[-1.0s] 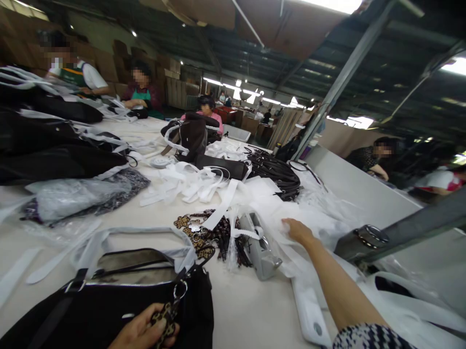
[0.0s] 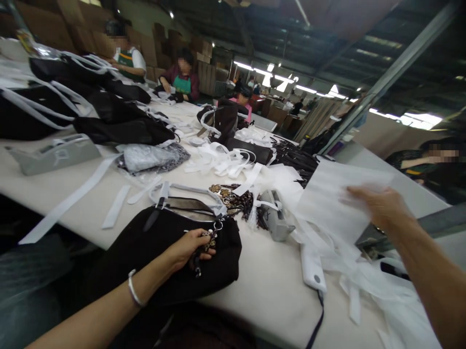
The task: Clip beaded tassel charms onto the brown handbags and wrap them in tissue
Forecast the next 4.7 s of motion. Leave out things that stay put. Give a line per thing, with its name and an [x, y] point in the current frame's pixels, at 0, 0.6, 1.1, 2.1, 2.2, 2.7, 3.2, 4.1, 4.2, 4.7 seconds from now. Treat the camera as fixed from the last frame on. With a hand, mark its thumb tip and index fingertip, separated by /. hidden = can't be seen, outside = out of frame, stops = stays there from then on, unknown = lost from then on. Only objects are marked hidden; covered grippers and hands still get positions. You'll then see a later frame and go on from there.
beaded tassel charm: [202, 248] [205, 239] [214, 228] [214, 228] [214, 228] [214, 228] [211, 230] [207, 224] [206, 224] [203, 223]
white tissue sheet: [339, 201] [267, 279] stops
left hand: [216, 236]/[211, 238] [215, 237]/[212, 238] [243, 225]/[244, 221] [203, 205]/[201, 215] [214, 213]/[213, 224] [229, 250]/[228, 265] [214, 237]/[215, 228] [210, 234]/[212, 228] stops
right hand: [341, 194]/[336, 195] [263, 234]/[261, 228] [253, 222]/[251, 224] [253, 221]/[250, 214] [248, 221]/[244, 213] [249, 211]/[240, 210] [225, 233]/[225, 242] [216, 230]/[219, 240] stops

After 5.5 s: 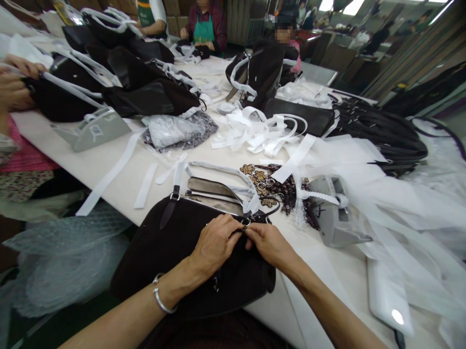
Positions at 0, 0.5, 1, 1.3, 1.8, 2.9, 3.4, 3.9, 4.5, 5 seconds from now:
beaded tassel charm: [237, 234] [236, 258] [239, 257] [243, 256] [241, 256] [244, 257] [246, 253] [241, 252] [239, 254] [242, 252]
left hand: [240, 234]/[245, 230] [237, 234]/[241, 238] [237, 232]/[240, 239] [231, 222]/[233, 228] [245, 215]/[242, 220] [242, 218]/[245, 218] [246, 220]/[247, 222] [246, 219]/[247, 218] [246, 218]/[249, 215] [243, 215]/[250, 209]
right hand: [247, 229]/[247, 246] [243, 233]/[244, 246] [244, 234]/[245, 249] [250, 228]/[252, 235] [252, 227]/[251, 230] [254, 220]/[253, 222] [256, 221]/[251, 221] [252, 221]/[250, 222] [254, 219]/[251, 222] [261, 216]/[259, 216]

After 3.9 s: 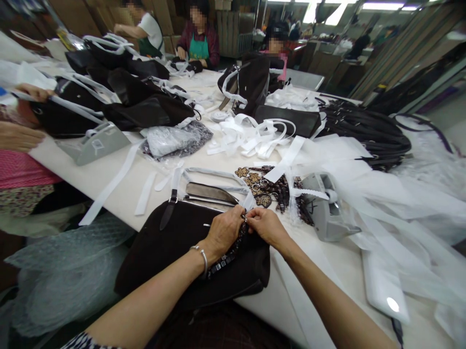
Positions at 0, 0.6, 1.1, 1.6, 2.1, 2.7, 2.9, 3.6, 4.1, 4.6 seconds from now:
left hand: [242, 218]/[243, 218] [242, 218]/[244, 214] [238, 214]/[244, 208] [252, 216]/[254, 221] [251, 218]/[252, 222] [248, 213]/[247, 215] [245, 212]/[245, 216] [244, 216]/[248, 220] [245, 217]/[246, 223] [244, 219]/[247, 218]
right hand: [248, 219]/[246, 221] [250, 218]/[247, 221] [256, 215]/[254, 215] [253, 221]/[255, 223] [254, 243]/[257, 244] [256, 210]/[255, 209] [252, 212]/[255, 206] [249, 216]/[250, 215] [249, 218]/[247, 218] [256, 215]/[252, 215]

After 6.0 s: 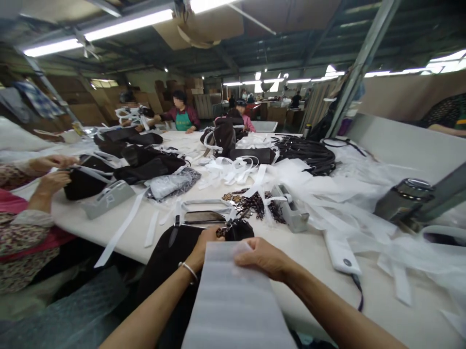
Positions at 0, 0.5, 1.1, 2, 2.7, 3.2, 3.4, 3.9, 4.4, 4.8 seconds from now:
beaded tassel charm: [221, 234] [216, 232] [209, 237] [205, 246] [205, 249] [208, 247] [209, 246] [212, 244] [188, 265] [193, 274]
white tissue sheet: [233, 299] [208, 250] [203, 272] [193, 253] [194, 256] [197, 250] [200, 250] [194, 258] [189, 261] [194, 260]
left hand: [224, 236]/[224, 235] [228, 223]/[225, 224] [215, 225]/[211, 218] [211, 235]/[210, 245] [209, 232]/[207, 233] [212, 251]/[217, 243] [210, 248]/[212, 248] [214, 239]/[210, 243] [212, 241]/[209, 243] [208, 243]/[211, 235]
right hand: [240, 261]/[236, 255] [218, 235]/[219, 232] [217, 232]/[213, 236] [216, 231]/[213, 237] [213, 234]/[217, 236] [214, 232]/[216, 236] [213, 235]/[216, 237] [214, 235]/[215, 237] [219, 245]/[208, 246] [213, 236]/[213, 237]

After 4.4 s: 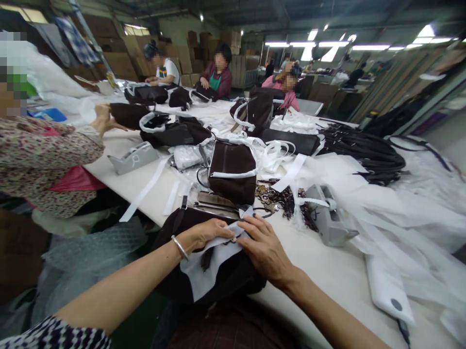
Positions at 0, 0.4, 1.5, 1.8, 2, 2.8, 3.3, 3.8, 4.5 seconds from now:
beaded tassel charm: [208, 256] [213, 266] hidden hidden hidden hidden hidden hidden hidden
white tissue sheet: [213, 260] [218, 259] [219, 252] [222, 250] [221, 252] [215, 261] [215, 262] [214, 261] [202, 261]
left hand: [238, 236]/[231, 236] [232, 236]/[235, 227] [238, 235]/[234, 237] [240, 235]/[235, 238] [239, 235]/[235, 237] [234, 236]/[231, 235] [229, 237]/[228, 236] [231, 238]/[231, 235] [206, 254]/[207, 251]
right hand: [246, 245]/[233, 243] [237, 229]/[238, 231] [318, 206]/[314, 208] unknown

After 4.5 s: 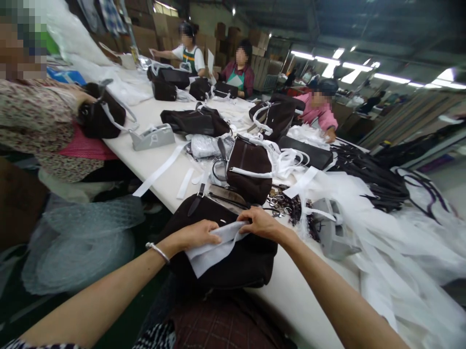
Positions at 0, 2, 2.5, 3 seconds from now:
left hand: [220, 242]/[220, 239] [214, 246]/[211, 244] [213, 247]/[214, 243] [215, 253]/[217, 244]
right hand: [243, 232]/[238, 223] [369, 235]/[364, 238] [365, 242]/[363, 242] [356, 263]/[357, 276]

